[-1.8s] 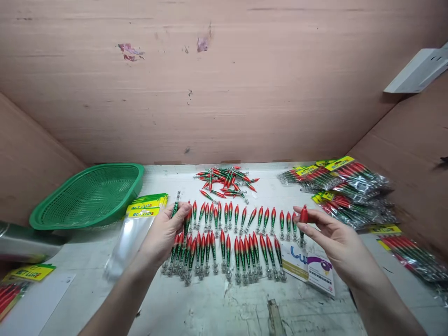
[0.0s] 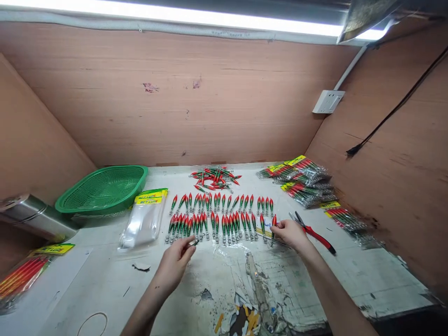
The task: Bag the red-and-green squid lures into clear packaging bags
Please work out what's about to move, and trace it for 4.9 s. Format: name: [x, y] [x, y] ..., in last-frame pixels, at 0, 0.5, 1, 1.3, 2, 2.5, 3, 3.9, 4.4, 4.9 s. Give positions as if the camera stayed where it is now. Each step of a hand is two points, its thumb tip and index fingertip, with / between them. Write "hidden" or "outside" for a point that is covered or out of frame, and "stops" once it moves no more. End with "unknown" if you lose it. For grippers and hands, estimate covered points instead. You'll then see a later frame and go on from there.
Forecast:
red-and-green squid lure: [192, 243] [155, 217] [163, 228] [167, 221] stops
red-and-green squid lure: hidden hidden hidden hidden [196, 166] [201, 161] [206, 168] [207, 170] [209, 171] [182, 173]
red-and-green squid lure: hidden hidden hidden hidden [235, 164] [234, 157] [240, 170] [235, 176] [234, 178] [255, 176]
left hand: [199, 246]/[199, 242] [164, 220]/[158, 220] [172, 214]/[170, 213] [194, 184]/[191, 184] [200, 166]/[200, 168] [205, 169]/[204, 168] [208, 178]/[202, 175] [209, 177]/[210, 172] [212, 180]/[213, 173] [186, 171]/[183, 170]

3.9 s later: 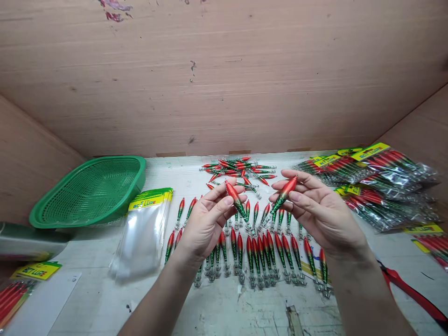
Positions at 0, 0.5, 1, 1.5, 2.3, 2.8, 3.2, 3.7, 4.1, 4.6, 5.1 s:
red-and-green squid lure: [236, 201] [240, 204] [189, 174] [189, 178] [187, 184] stops
red-and-green squid lure: [283, 196] [283, 202] [300, 178] hidden hidden hidden hidden hidden hidden [297, 190] hidden
red-and-green squid lure: hidden hidden hidden hidden [219, 180] [231, 196] [236, 200] [234, 201] [236, 205] [207, 183] [196, 179]
red-and-green squid lure: hidden hidden hidden hidden [281, 166] [284, 191] [286, 194] [284, 195] [282, 199] [306, 179] [293, 182]
left hand: [234, 198]/[233, 182] [239, 203]/[240, 185] [194, 169]/[190, 166] [208, 180]/[206, 176] [223, 184]/[220, 178] [234, 199]/[223, 174] [236, 204]/[230, 176] [238, 200]/[232, 176] [239, 202]/[234, 177] [211, 176]/[205, 165] [202, 176]/[199, 172]
right hand: [292, 190]/[285, 174] [291, 196]/[279, 174] [292, 175]/[294, 168] [278, 176]/[280, 172] [283, 166]/[281, 166] [290, 190]/[285, 177] [291, 193]/[286, 179] [289, 194]/[282, 182] [285, 196]/[279, 185] [302, 175]/[305, 168] [284, 172]/[287, 168]

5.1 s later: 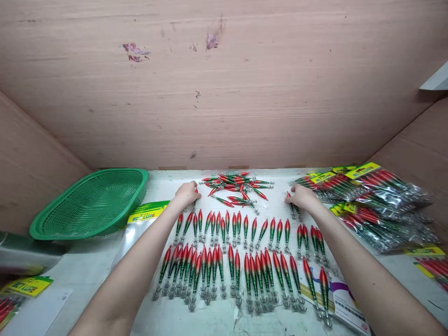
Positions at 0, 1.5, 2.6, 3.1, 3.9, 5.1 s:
red-and-green squid lure: hidden [225, 195] [239, 215] [212, 188] [243, 193] [239, 207]
red-and-green squid lure: hidden [256, 191] [249, 218] [218, 190] [248, 193] [245, 198]
red-and-green squid lure: hidden [261, 187] [257, 214] [283, 191] hidden hidden
left hand: [202, 190]/[199, 185] [234, 200]/[234, 188] [252, 216]/[256, 210] [222, 188]/[220, 189] [254, 193]/[245, 196] [247, 207]/[246, 205]
right hand: [282, 188]/[285, 184] [259, 182]/[259, 183] [257, 210]/[258, 208] [275, 187]/[279, 190] [244, 199]/[249, 195] [254, 190]/[258, 189]

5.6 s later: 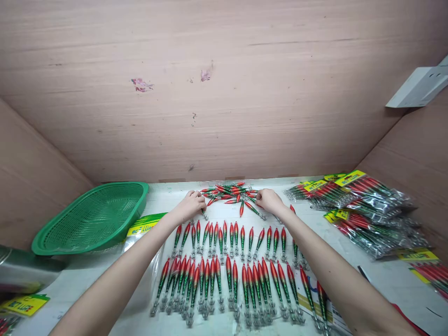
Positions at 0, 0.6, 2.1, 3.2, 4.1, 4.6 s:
red-and-green squid lure: hidden hidden [229, 187] [239, 239] [239, 246] [205, 218]
red-and-green squid lure: hidden hidden hidden hidden [245, 246] [211, 217]
red-and-green squid lure: hidden hidden [256, 208] [255, 242] [264, 231] [268, 225]
left hand: [203, 210]/[204, 213] [247, 212]/[242, 206] [230, 181]/[230, 182] [239, 236]/[247, 227] [247, 246]/[237, 238] [212, 213]/[205, 208]
right hand: [254, 202]/[256, 199] [259, 197]/[261, 194] [249, 195]/[246, 196] [255, 223]/[254, 235] [244, 227]/[249, 241] [267, 207]/[264, 209]

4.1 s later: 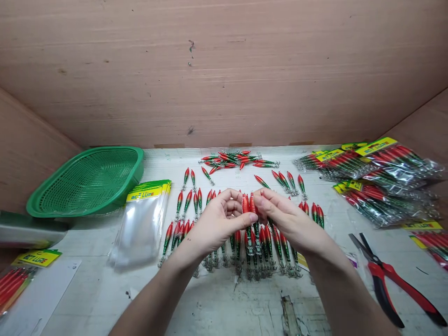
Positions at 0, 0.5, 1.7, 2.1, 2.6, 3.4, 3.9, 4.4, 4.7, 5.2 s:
red-and-green squid lure: [246, 215] [209, 185] [238, 178] [253, 182] stops
red-and-green squid lure: [253, 215] [216, 185] [243, 180] [250, 179] [259, 177] stops
red-and-green squid lure: [277, 200] [282, 194] [264, 175] [276, 179] [290, 176] hidden hidden hidden hidden hidden
left hand: [258, 216]/[244, 207] [218, 180]/[208, 175] [243, 172]/[239, 173] [253, 177]/[248, 178] [261, 174]/[256, 175] [253, 160]/[250, 152] [252, 161]/[249, 153] [250, 159]/[245, 151] [253, 157]/[248, 151] [249, 152]/[251, 159]
right hand: [256, 196]/[259, 210] [283, 174]/[279, 176] [258, 174]/[260, 172] [269, 170]/[270, 175] [280, 168]/[282, 174] [260, 163]/[261, 159] [258, 165]/[258, 160] [260, 161]/[260, 155] [263, 158]/[262, 151] [279, 158]/[279, 158]

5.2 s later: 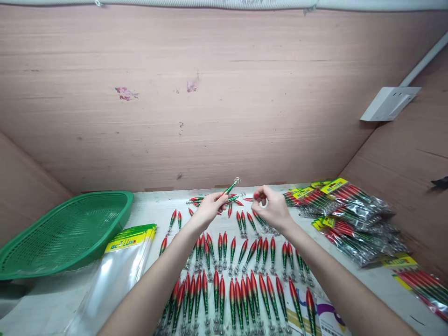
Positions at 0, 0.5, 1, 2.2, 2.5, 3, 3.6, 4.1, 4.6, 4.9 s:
red-and-green squid lure: [228, 190] [220, 226] [221, 232] [171, 233] [178, 244] [182, 256] [238, 282] [218, 262] [235, 234] [230, 243]
red-and-green squid lure: [230, 200] [226, 242] [226, 249] [169, 243] [173, 254] [178, 266] [234, 293] [200, 275] [153, 255] [161, 251]
red-and-green squid lure: [258, 197] [273, 228] [269, 237] [232, 239] [232, 244] [263, 233] [306, 261] [311, 266] stops
left hand: [229, 195]/[232, 201] [218, 236]/[227, 234] [218, 242]/[229, 241] [170, 231]/[172, 232] [174, 242]/[174, 248] [181, 248]/[178, 257] [245, 276]/[235, 284] [208, 255]/[206, 259] [164, 244]/[163, 242] [168, 238]/[165, 232]
right hand: [255, 200]/[255, 199] [267, 233]/[266, 227] [268, 241]/[268, 234] [229, 229]/[231, 219] [225, 233]/[229, 231] [257, 229]/[261, 223] [284, 248]/[287, 251] [213, 269]/[221, 252] [229, 235]/[233, 224] [228, 233]/[231, 230]

